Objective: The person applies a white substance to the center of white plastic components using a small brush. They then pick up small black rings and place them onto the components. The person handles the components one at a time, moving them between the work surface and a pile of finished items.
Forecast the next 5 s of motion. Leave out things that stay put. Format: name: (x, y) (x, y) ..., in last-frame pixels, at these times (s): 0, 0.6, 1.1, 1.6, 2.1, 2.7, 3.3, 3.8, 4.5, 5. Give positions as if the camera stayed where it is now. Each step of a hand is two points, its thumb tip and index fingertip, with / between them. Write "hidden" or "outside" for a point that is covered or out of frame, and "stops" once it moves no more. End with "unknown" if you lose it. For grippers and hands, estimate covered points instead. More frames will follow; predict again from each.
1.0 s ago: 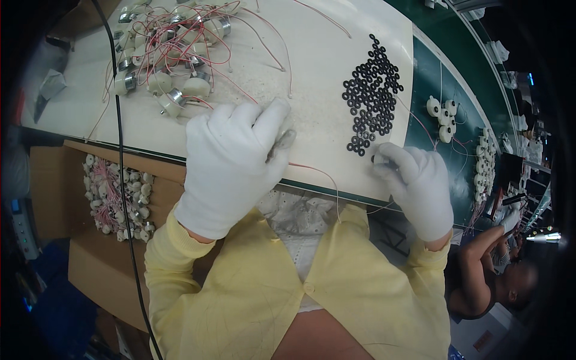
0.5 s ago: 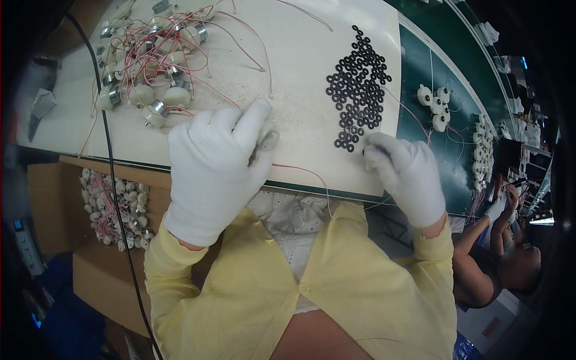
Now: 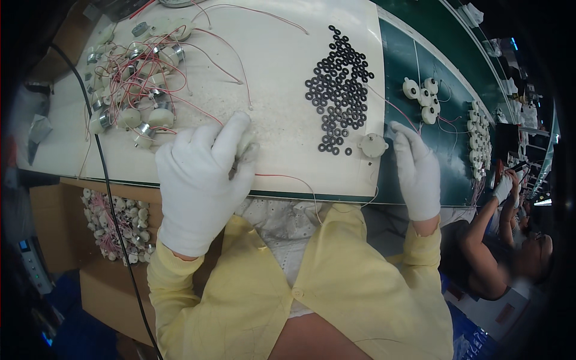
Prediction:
white round plastic component with wire: (373, 146) (349, 150) (411, 157) (417, 175) (350, 184) (400, 180) (368, 145) (384, 155) (366, 151) (363, 148)
right hand: (392, 140)/(391, 128) (341, 168)/(354, 130) (387, 168)/(402, 136) (451, 152)/(391, 159) (378, 176)/(326, 168) (432, 166)/(384, 177) (363, 149)/(370, 138) (385, 153)/(383, 135) (367, 163)/(367, 137) (368, 160)/(363, 139)

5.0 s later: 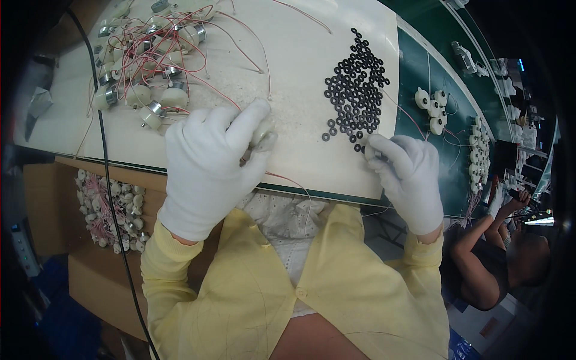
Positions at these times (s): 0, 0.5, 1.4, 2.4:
white round plastic component with wire: (372, 151) (371, 154) (377, 157) (420, 181)
right hand: (375, 163)/(374, 143) (372, 164)/(371, 142) (373, 156)/(378, 139) (439, 155)/(402, 160)

